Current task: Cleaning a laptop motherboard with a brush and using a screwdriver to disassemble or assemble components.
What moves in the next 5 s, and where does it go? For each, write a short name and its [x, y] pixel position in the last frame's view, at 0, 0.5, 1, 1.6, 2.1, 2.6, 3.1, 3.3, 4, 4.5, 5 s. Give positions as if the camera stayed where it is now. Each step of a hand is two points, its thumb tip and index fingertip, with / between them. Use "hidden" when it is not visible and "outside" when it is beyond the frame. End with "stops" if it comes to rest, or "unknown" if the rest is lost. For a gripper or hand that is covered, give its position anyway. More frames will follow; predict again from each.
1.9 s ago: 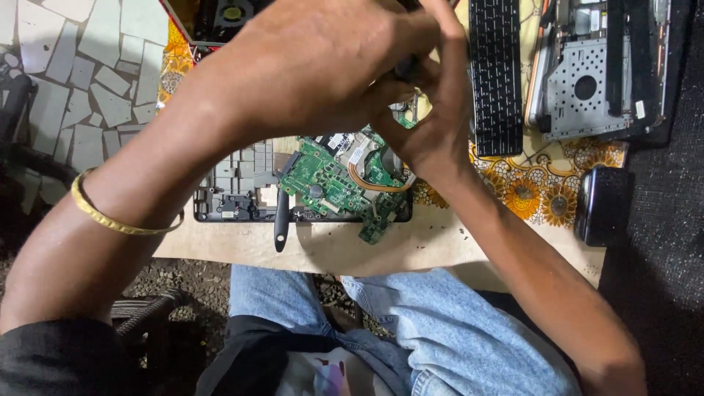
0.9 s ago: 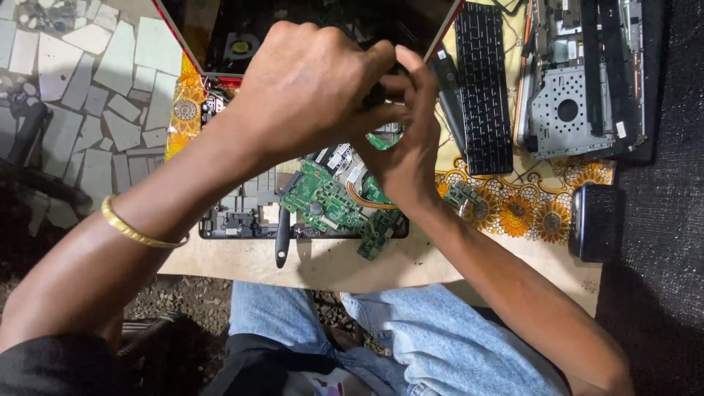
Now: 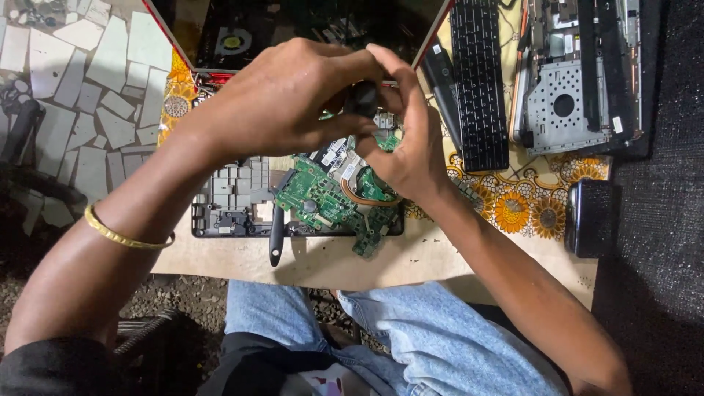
blue-handled screwdriver: [364, 97] [378, 91] [390, 100] [398, 102] [406, 123] [404, 109] [407, 133] [411, 131] [423, 124] [392, 130] [395, 120]
left hand: [364, 120]/[384, 78] [410, 105]/[370, 81] [414, 120]/[375, 86] [419, 124]/[390, 84] [421, 142]/[410, 102] [424, 118]/[394, 92] [420, 157]/[417, 98] [379, 142]/[417, 125] [458, 131]/[390, 121] [434, 164]/[422, 100] [399, 141]/[426, 103]
right hand: [358, 126]/[374, 51] [386, 146]/[375, 130] [380, 144]/[369, 142] [385, 145]/[380, 139] [397, 149]/[393, 132] [405, 156]/[397, 110] [381, 143]/[416, 67] [372, 145]/[410, 66] [397, 133]/[435, 84] [391, 153]/[416, 81] [385, 141]/[416, 61]

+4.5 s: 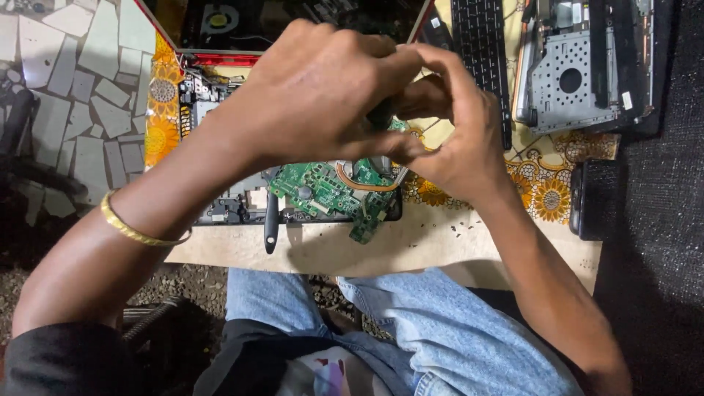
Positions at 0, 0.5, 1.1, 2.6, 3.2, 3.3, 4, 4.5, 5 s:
blue-handled screwdriver: [383, 112] [385, 101] [392, 85] [391, 89] [400, 93] [396, 94] [408, 116] [407, 118] [399, 102]
left hand: [427, 148]/[414, 78] [390, 124]/[418, 82] [421, 105]/[393, 57] [417, 120]/[396, 65] [429, 115]/[372, 76] [424, 126]/[390, 67] [415, 127]/[410, 85] [420, 129]/[410, 79] [429, 143]/[390, 70]
right hand: [382, 137]/[407, 58] [376, 124]/[405, 35] [361, 112]/[415, 43] [364, 124]/[401, 65] [370, 128]/[397, 71] [366, 130]/[395, 66] [369, 126]/[401, 93] [378, 125]/[398, 84] [367, 122]/[385, 74]

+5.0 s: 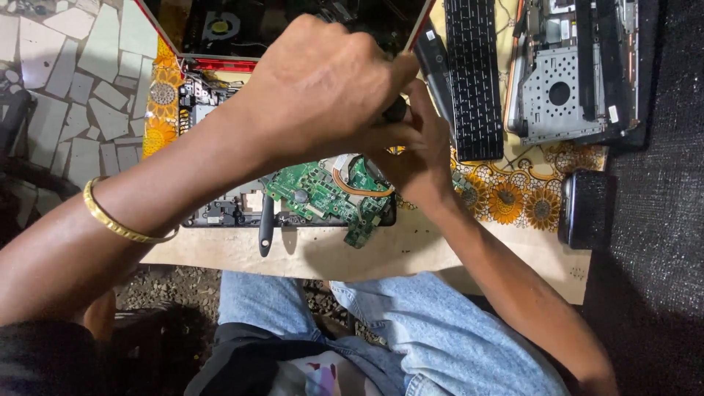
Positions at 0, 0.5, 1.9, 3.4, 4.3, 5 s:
blue-handled screwdriver: [395, 109] hidden [330, 79] [217, 167] stops
black-handled paintbrush: [267, 215] [267, 215] [267, 215] [267, 215] [202, 216] [379, 305]
metal heatsink with copper pipe: [344, 178] [344, 178] [342, 176] [500, 245] [407, 219] [396, 237]
left hand: [423, 149]/[386, 77] [424, 131]/[393, 92] [353, 112]/[318, 74] [210, 218]/[197, 208] [167, 241]/[162, 232] [349, 334]/[351, 320]
right hand: [363, 128]/[382, 82] [365, 129]/[389, 81] [346, 162]/[373, 98] [609, 263]/[511, 236] [433, 243]/[420, 243] [433, 253]/[409, 236]

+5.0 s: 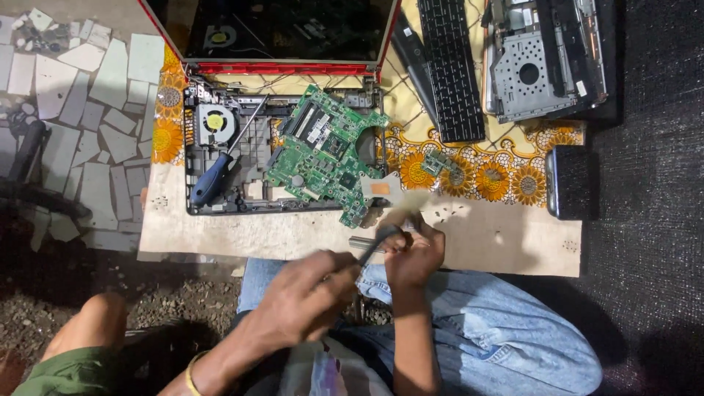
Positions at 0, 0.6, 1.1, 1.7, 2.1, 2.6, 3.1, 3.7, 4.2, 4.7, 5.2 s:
black-handled paintbrush: [372, 249] [353, 245] [311, 218] [334, 219] [333, 234] [116, 166] [162, 169] [164, 160] [164, 183] [163, 201] [125, 206]
metal heatsink with copper pipe: [387, 204] [393, 212] [391, 208] [374, 207] [352, 184] [432, 138] outside [443, 4] [451, 55] [459, 82] [498, 122]
open red laptop: [284, 88] [284, 88] [284, 88] [284, 88] [284, 88] [284, 88] [281, 87] [279, 86] [289, 115] [294, 129] [293, 135]
left hand: [349, 288]/[349, 271] [354, 260]/[350, 258] [323, 238]/[322, 245] [330, 261]/[342, 228] [316, 261]/[321, 267] [155, 188]/[140, 166] [187, 184]/[159, 160] [183, 176]/[170, 152] [183, 194]/[168, 175] [191, 212]/[179, 196] [164, 209]/[142, 202]
right hand: [426, 226]/[403, 211] [421, 230]/[395, 218] [426, 232]/[399, 221] [412, 209]/[372, 202] [404, 190]/[365, 192] [457, 125]/[437, 113] outside outside/[411, 10] [433, 24]/[432, 76] [439, 56]/[436, 90] [519, 126]/[492, 120]

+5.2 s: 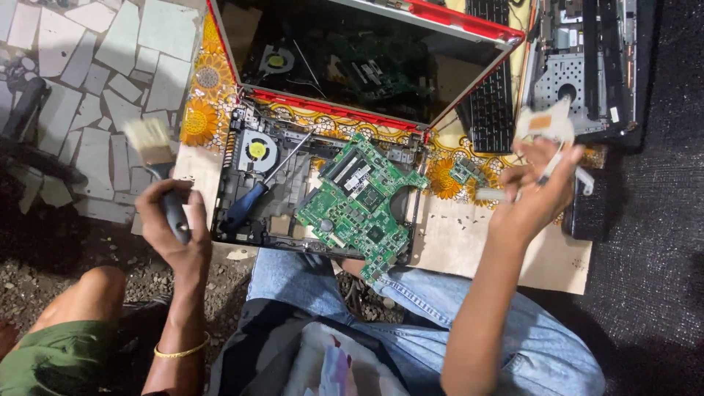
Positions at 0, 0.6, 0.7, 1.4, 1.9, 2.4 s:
black-handled paintbrush: [165, 187] [369, 246] [358, 219] [383, 274] [344, 214] [381, 212]
metal heatsink with copper pipe: [547, 143] [383, 185] [383, 189] [394, 182] [401, 174] [431, 169]
left hand: [196, 191]/[174, 182] [354, 265]/[366, 239] [350, 258]/[355, 230] [360, 288]/[372, 278] [340, 256]/[335, 234] [367, 251]/[372, 224]
right hand: [571, 151]/[538, 140] [432, 196]/[388, 194] [436, 198]/[383, 199] [474, 213]/[380, 178] [435, 200]/[391, 176] [427, 215]/[436, 164]

